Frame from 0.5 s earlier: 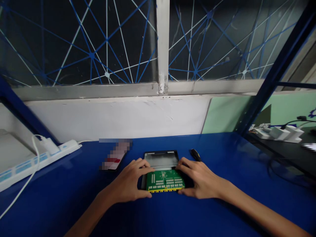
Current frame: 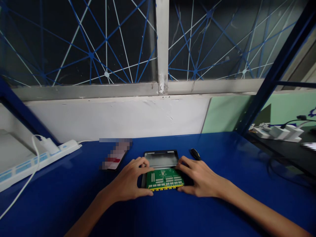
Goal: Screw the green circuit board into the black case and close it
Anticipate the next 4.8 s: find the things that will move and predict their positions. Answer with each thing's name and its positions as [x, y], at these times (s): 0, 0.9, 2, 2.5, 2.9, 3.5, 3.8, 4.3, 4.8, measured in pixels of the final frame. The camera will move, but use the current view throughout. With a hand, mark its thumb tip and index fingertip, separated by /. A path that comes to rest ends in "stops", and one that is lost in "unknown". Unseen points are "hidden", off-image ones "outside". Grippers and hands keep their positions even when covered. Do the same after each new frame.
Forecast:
black and yellow screwdriver: [196, 155] [198, 156] [198, 156] [199, 156] [201, 148] [192, 148] [193, 149] [188, 152] [185, 156]
left hand: [152, 196]/[157, 172] [152, 194]/[157, 172] [153, 194]/[157, 172] [152, 193]/[157, 172] [153, 195]/[158, 171] [158, 194]/[160, 171] [158, 196]/[160, 172] [168, 188]/[168, 181] [168, 187]/[170, 192]
right hand: [180, 191]/[176, 171] [192, 156]/[194, 150] [192, 157]/[193, 151] [193, 157]/[193, 152] [195, 141]/[194, 136] [193, 146]/[191, 136] [192, 146]/[191, 136] [194, 146]/[192, 138] [190, 152]/[189, 143]

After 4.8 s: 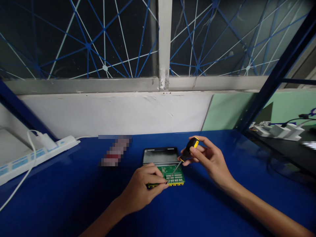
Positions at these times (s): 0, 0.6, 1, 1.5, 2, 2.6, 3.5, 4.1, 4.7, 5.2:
black and yellow screwdriver: [187, 153] [188, 153] [188, 155] [186, 156] [170, 155] [166, 156] [169, 157] [169, 157] [168, 158] [171, 157]
left hand: [168, 184]/[170, 189] [167, 182]/[165, 193] [166, 181]/[164, 191] [167, 182]/[169, 185] [167, 177]/[169, 179] [167, 176]/[167, 179] [163, 189]/[169, 174] [164, 188]/[169, 174] stops
right hand: [192, 149]/[191, 140] [193, 151]/[193, 141] [193, 153]/[194, 141] [191, 157]/[191, 143] [172, 159]/[168, 140] [168, 162]/[164, 144] [167, 163]/[162, 144] [169, 163]/[159, 147] [163, 164]/[159, 149] [169, 162]/[165, 144]

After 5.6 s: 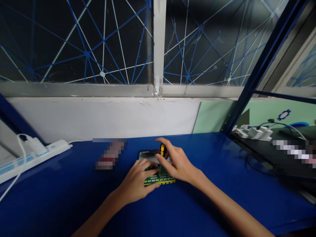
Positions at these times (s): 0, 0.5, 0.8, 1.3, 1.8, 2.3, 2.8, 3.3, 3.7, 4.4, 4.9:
black and yellow screwdriver: [161, 154] [163, 155] [163, 156] [164, 156] [166, 156] [166, 157] [165, 157] [166, 159] [165, 159] [163, 157] [158, 156]
right hand: [159, 157]/[156, 141] [162, 160]/[158, 141] [161, 162]/[159, 143] [164, 164]/[160, 144] [165, 163]/[165, 142] [164, 166]/[164, 144] [166, 165]/[164, 143] [164, 168]/[163, 147] [163, 167]/[161, 146] [164, 164]/[159, 144] [159, 163]/[151, 146]

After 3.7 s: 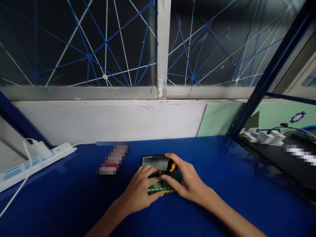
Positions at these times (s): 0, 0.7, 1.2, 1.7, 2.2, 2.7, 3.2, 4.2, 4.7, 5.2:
black and yellow screwdriver: [170, 169] [168, 166] [163, 165] [165, 163] [163, 166] [164, 165] [165, 165] [179, 152] [184, 147] [179, 152]
left hand: [160, 193]/[166, 183] [161, 193]/[166, 181] [162, 194]/[164, 185] [166, 178]/[163, 188] [163, 179]/[165, 185] [166, 179]/[166, 188] [167, 183]/[168, 183] [164, 197]/[167, 178] [169, 190]/[170, 178] [169, 185]/[168, 189]
right hand: [168, 177]/[166, 155] [169, 174]/[164, 153] [164, 173]/[155, 155] [167, 173]/[159, 147] [164, 175]/[156, 154] [165, 175]/[160, 150] [165, 174]/[160, 151] unknown

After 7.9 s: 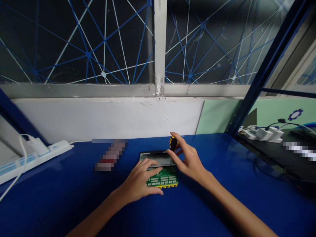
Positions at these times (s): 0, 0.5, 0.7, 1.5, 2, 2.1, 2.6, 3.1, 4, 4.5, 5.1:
left hand: [162, 196]/[164, 170] [163, 196]/[164, 171] [162, 197]/[164, 171] [153, 197]/[160, 170] [155, 194]/[160, 170] [155, 194]/[160, 170] [154, 196]/[160, 170] [156, 192]/[159, 170] [151, 196]/[160, 170] [151, 192]/[160, 169] [152, 190]/[160, 170]
right hand: [172, 152]/[171, 133] [172, 152]/[173, 133] [171, 153]/[172, 133] [171, 153]/[170, 134] [174, 151]/[173, 133] [174, 151]/[173, 133] [175, 154]/[175, 136] [176, 158]/[176, 139] [175, 154]/[176, 135] [174, 154]/[175, 133] [171, 155]/[173, 133]

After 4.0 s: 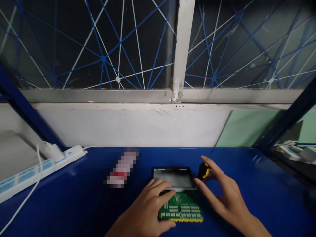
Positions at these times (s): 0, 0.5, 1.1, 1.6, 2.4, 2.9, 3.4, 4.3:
left hand: [170, 231]/[179, 196] [169, 224]/[179, 195] [170, 222]/[179, 195] stops

